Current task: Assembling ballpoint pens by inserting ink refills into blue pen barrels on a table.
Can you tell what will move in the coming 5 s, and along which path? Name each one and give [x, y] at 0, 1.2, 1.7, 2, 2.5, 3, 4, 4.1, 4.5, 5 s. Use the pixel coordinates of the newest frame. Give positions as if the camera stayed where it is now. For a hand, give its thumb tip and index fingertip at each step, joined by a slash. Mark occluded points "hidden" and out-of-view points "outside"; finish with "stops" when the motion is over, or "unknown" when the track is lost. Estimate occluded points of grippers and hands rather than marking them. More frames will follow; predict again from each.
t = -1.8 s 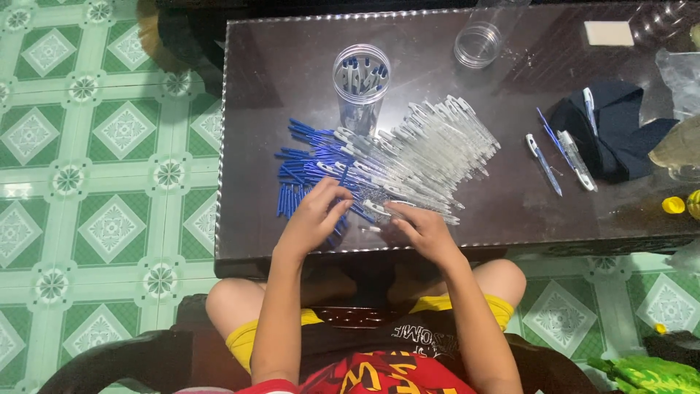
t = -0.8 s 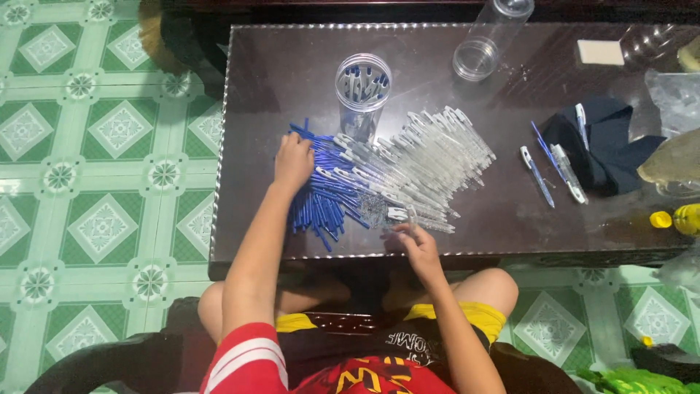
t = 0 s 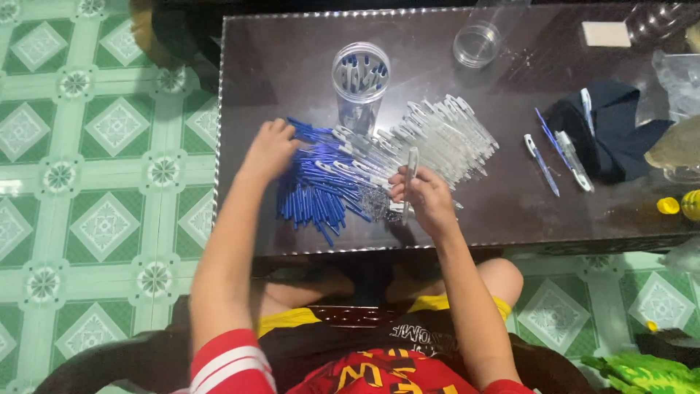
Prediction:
clear pen barrel with white clip: [409, 184] [375, 179] [376, 182] [375, 184] [366, 185] [375, 178] [394, 197] [394, 195] [391, 189] [372, 176]
short blue pen tube: hidden [345, 113] [360, 134] [363, 138] [365, 156] [360, 115] [386, 154] [383, 155] [369, 145] [346, 142]
blue ink refill: hidden hidden [343, 145] [344, 150] [349, 165] hidden hidden hidden hidden hidden
left hand: [289, 148]/[292, 147] [313, 122]/[306, 136] [315, 126]/[313, 141] [319, 129]/[315, 143] [331, 151]/[327, 160] [343, 137]/[356, 137] [387, 166]/[389, 169] [386, 166]/[389, 169] [370, 155]/[379, 158] [357, 146]/[359, 143]
right hand: [412, 179]/[401, 168] [379, 185]/[362, 173] [382, 188]/[364, 178] [382, 191]/[364, 181] [373, 194]/[356, 186] [381, 185]/[360, 171] [395, 198]/[378, 192] [398, 197]/[380, 190] [398, 193]/[382, 176] [380, 171]/[373, 163]

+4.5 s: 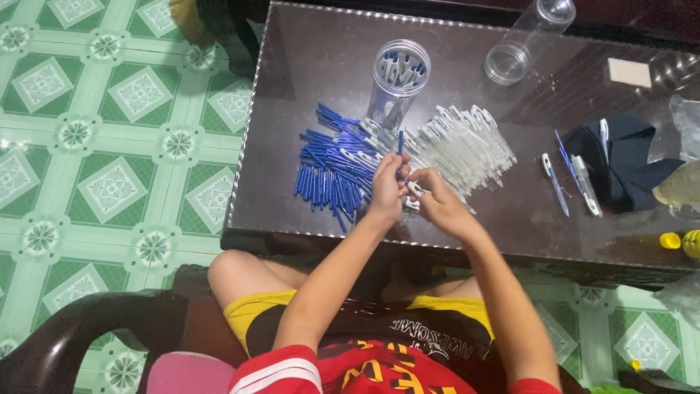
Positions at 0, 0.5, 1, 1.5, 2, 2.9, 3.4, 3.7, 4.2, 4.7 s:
clear pen barrel with white clip: [416, 190] [402, 174] [403, 170] [423, 146] [413, 158] [400, 182] [401, 185] [411, 187] [506, 25] hidden
short blue pen tube: [400, 146] [384, 137] [386, 136] [399, 138] [389, 151] [395, 176] hidden hidden hidden hidden
left hand: [400, 155]/[408, 160] [394, 143]/[396, 140] [394, 142]/[396, 136] [391, 143]/[396, 135] [377, 144]/[382, 147] [394, 173]/[381, 183] [407, 187]/[407, 169] [405, 177]/[414, 151] [347, 178]/[340, 171] [344, 183]/[340, 176]
right hand: [422, 195]/[409, 177] [411, 170]/[405, 162] [409, 166]/[402, 156] [424, 153]/[420, 143] [418, 169]/[407, 157] [397, 191]/[393, 172] [414, 202]/[397, 180] [409, 200]/[401, 165] [499, 18]/outside [451, 89]/[449, 77]

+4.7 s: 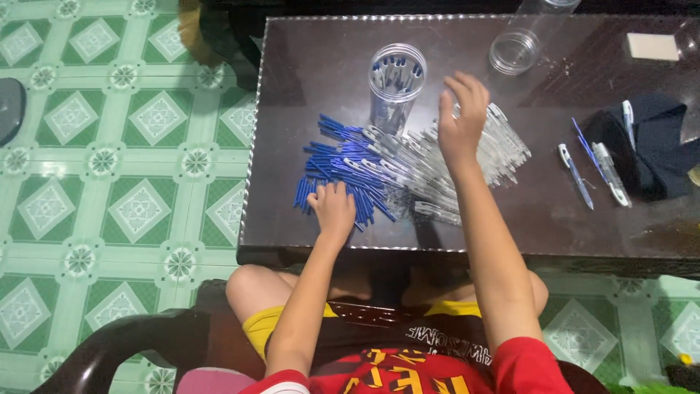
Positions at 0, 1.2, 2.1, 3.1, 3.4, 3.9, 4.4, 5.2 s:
clear pen barrel with white clip: hidden [450, 153] [380, 229] [392, 216] [376, 206] [387, 210] [379, 224] [357, 186]
left hand: [348, 193]/[344, 186] [327, 218]/[317, 213] [388, 235]/[386, 227] [391, 220]/[390, 215] [390, 210]/[387, 205] [387, 214]/[394, 209] [390, 226]/[393, 215] [372, 188]/[368, 170]
right hand: [446, 91]/[444, 78] [450, 171]/[454, 163] [410, 228]/[417, 221] [412, 219]/[415, 208] [399, 210]/[400, 198] [398, 208]/[394, 204] [393, 221]/[390, 220] [367, 187]/[360, 178]

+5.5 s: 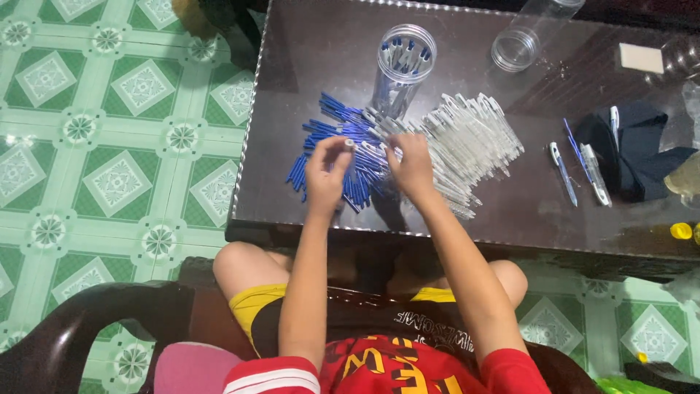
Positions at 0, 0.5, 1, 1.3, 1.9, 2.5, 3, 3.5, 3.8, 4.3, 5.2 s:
clear pen barrel with white clip: [350, 149] [331, 154] [334, 155] [340, 154] [367, 163] [348, 170] [331, 179] [341, 180] [364, 189] [367, 187] [374, 208]
blue ink refill: hidden hidden hidden hidden [399, 123] [372, 145] [379, 152] [388, 160] [393, 165] [402, 166] [410, 205]
left hand: [351, 152]/[347, 139] [327, 152]/[323, 147] [334, 156]/[329, 150] [339, 159]/[335, 150] [368, 168]/[371, 152] [348, 166]/[354, 165] [333, 171]/[340, 170] [337, 173]/[348, 171] [365, 184]/[376, 183] [368, 184]/[378, 183] [373, 222]/[390, 193]
right hand: [386, 148]/[384, 140] [381, 171]/[382, 167] [374, 160]/[374, 162] [372, 155]/[373, 153] [380, 140]/[381, 139] [351, 165]/[358, 162] [364, 189]/[370, 186] [398, 159]/[397, 150] [409, 147]/[403, 138] [430, 155]/[421, 150] [438, 197]/[432, 200]

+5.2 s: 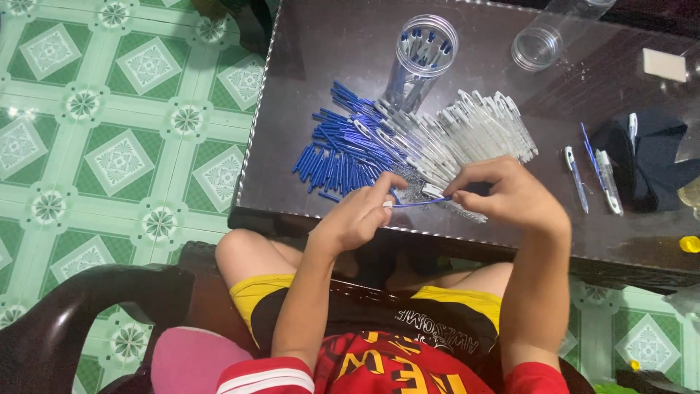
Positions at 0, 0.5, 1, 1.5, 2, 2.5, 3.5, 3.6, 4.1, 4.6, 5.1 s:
clear pen barrel with white clip: [386, 204] [383, 217] [390, 219] [409, 218] [410, 215] [428, 150] hidden hidden hidden hidden hidden
clear pen barrel with white clip: hidden hidden hidden hidden hidden hidden hidden hidden hidden [452, 144] [333, 193]
left hand: [385, 218]/[403, 189] [379, 220]/[395, 214] [380, 217]/[410, 215] [403, 218]/[415, 214] [400, 210]/[422, 208] [397, 164]/[403, 144] [353, 186]/[343, 187] [353, 185]/[344, 187] [345, 179]/[341, 180] [352, 171]/[340, 168] [322, 165]/[330, 158]
right hand: [453, 196]/[446, 199] [466, 213]/[445, 206] [462, 215]/[447, 214] [429, 211]/[421, 194] [439, 202]/[429, 184] [407, 159]/[422, 136] [437, 153]/[443, 142] [433, 152]/[441, 146] [439, 150]/[446, 142] [444, 145]/[446, 143] [372, 151]/[373, 148]

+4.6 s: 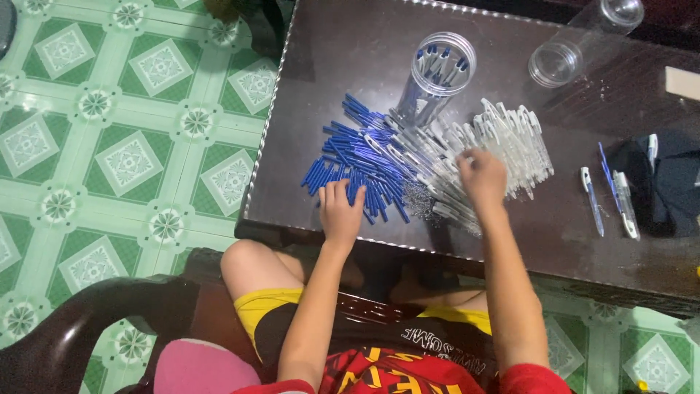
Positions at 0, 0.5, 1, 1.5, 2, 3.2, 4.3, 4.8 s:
clear pen barrel with white clip: [465, 162] [341, 212] [337, 218] [350, 222] [349, 227] [362, 229] [398, 196] [394, 211]
blue ink refill: hidden hidden hidden [387, 165] [425, 157] [443, 189] [445, 186] [442, 194]
left hand: [362, 189]/[349, 185] [331, 182]/[340, 175] [330, 188]/[339, 176] [355, 197]/[362, 185] [349, 200]/[359, 189] [366, 197]/[369, 187] [401, 202]/[396, 201] [409, 209]/[406, 201]
right hand: [456, 163]/[458, 161] [382, 168]/[383, 164] [378, 153]/[379, 153] [389, 154]/[391, 160] [421, 156]/[423, 159] [433, 190]/[438, 192] [432, 188]/[435, 185] [419, 188]/[417, 192]

